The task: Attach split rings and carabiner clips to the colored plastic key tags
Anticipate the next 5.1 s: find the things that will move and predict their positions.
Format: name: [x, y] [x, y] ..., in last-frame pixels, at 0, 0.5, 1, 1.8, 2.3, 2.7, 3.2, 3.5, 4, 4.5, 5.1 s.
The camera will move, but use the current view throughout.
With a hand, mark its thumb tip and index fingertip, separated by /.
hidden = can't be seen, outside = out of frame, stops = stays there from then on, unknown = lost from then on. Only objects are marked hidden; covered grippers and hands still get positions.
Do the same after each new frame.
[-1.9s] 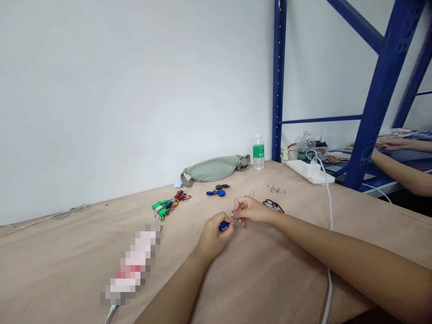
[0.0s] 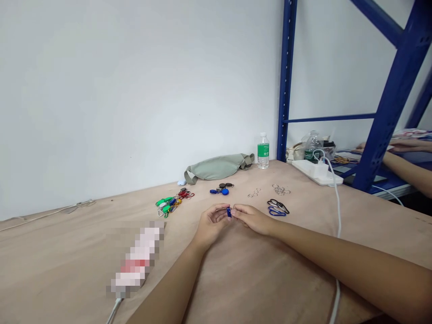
blue plastic key tag: [229, 212] [228, 215] [225, 214] [229, 220] [228, 223] stops
left hand: [234, 221]/[231, 208] [231, 220]/[236, 213] [228, 219]/[232, 212] [230, 212]/[229, 209] [229, 212]/[232, 207] [229, 212]/[234, 210] [233, 217]/[230, 210] [227, 216]/[228, 205] [230, 213]/[229, 205] stops
right hand: [231, 211]/[236, 220] [233, 213]/[233, 221] [235, 204]/[235, 213] [233, 207]/[234, 210] [235, 227]/[234, 223] [234, 216]/[237, 215] [228, 211]/[228, 209] [231, 209]/[225, 209] [232, 211]/[231, 210] [234, 213]/[231, 212] [237, 211]/[233, 212]

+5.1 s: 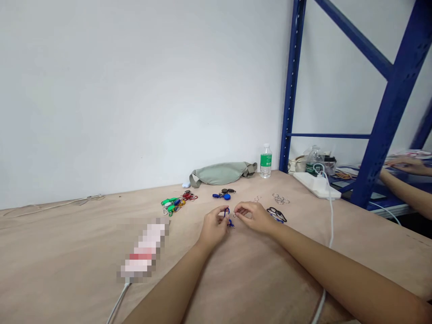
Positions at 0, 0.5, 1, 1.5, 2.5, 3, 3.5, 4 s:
blue plastic key tag: [230, 223] [231, 223] [229, 219] [223, 212] [219, 197] stops
small silver ring: [234, 213] [256, 201] hidden hidden hidden hidden hidden hidden
left hand: [231, 216]/[231, 207] [230, 216]/[226, 205] [234, 221]/[230, 208] [229, 219]/[233, 218] [180, 206]/[178, 198] [182, 203]/[185, 196] [184, 201]/[184, 197] [186, 194]/[188, 193]
right hand: [238, 214]/[234, 214] [258, 202]/[254, 201] [238, 213]/[234, 211] unknown

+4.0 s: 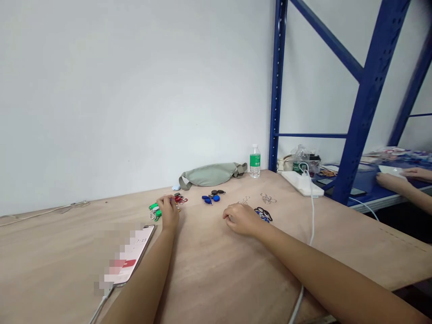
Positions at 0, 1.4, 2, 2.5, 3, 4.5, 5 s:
blue plastic key tag: hidden [212, 232] [209, 233] [206, 231] stops
blue carabiner clip: hidden [225, 223] [218, 225] [218, 224] [221, 222] [216, 224] [220, 219]
left hand: [172, 198]/[176, 197] [219, 234]/[222, 226] [217, 232]/[218, 228] [213, 231]/[214, 228] [214, 230]/[215, 225] [212, 231]/[212, 223] [217, 227]/[213, 225]
right hand: [230, 218]/[225, 220] [225, 226]/[219, 223] [222, 227]/[218, 225] [219, 227]/[213, 225] [220, 227]/[214, 225] [218, 228]/[217, 228] [219, 223]/[213, 221]

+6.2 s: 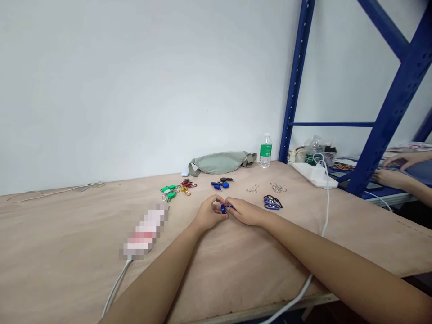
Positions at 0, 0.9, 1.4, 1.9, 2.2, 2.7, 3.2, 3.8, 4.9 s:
blue plastic key tag: [223, 210] [223, 212] [231, 212] [230, 212] [230, 212] stops
left hand: [230, 218]/[225, 205] [229, 218]/[227, 208] [229, 205]/[228, 205] [230, 207]/[227, 201] [227, 205]/[225, 206] [227, 201]/[225, 203] [224, 198]/[223, 201] [230, 204]/[234, 208] [226, 205]/[225, 208]
right hand: [228, 209]/[227, 211] [238, 197]/[235, 196] [228, 206]/[227, 203] [227, 205]/[225, 202] [227, 206]/[226, 203] [228, 205]/[220, 203] [227, 204]/[221, 201] [229, 201]/[226, 203] [229, 207]/[225, 207]

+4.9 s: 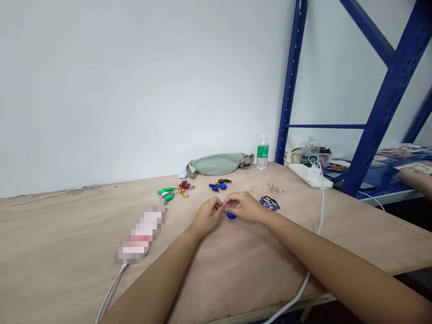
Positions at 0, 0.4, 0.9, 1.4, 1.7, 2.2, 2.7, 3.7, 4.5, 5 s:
blue plastic key tag: [231, 215] [232, 214] [232, 214] [229, 209] [236, 210] [237, 203] stops
left hand: [224, 207]/[223, 210] [221, 207]/[223, 206] [218, 213]/[226, 207] [224, 215]/[228, 215] [224, 206]/[226, 212] [224, 203]/[225, 207] [229, 206]/[227, 205] [227, 205]/[222, 205] [229, 209]/[222, 207] [230, 209]/[224, 208]
right hand: [227, 209]/[223, 208] [245, 197]/[241, 197] [233, 202]/[231, 200] [231, 206]/[227, 210] [233, 202]/[232, 210] [231, 205]/[232, 210] [231, 205]/[231, 208] [229, 208]/[226, 208] [227, 206]/[226, 208] [229, 210]/[230, 210]

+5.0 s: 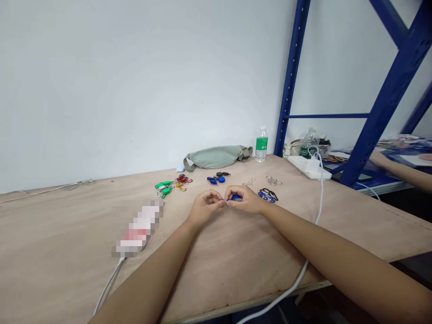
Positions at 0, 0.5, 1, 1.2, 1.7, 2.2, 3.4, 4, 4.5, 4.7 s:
left hand: [227, 202]/[221, 201] [225, 202]/[224, 202] [224, 204]/[225, 205] [225, 205]/[225, 206] [229, 199]/[230, 202] [228, 199]/[229, 195] [228, 202]/[225, 195] [227, 203]/[225, 201] [226, 205]/[219, 195] [228, 206]/[219, 196]
right hand: [227, 203]/[228, 203] [230, 201]/[229, 204] [230, 203]/[228, 205] [229, 202]/[226, 204] [228, 198]/[225, 200] [228, 198]/[227, 199] [226, 197]/[223, 196] stops

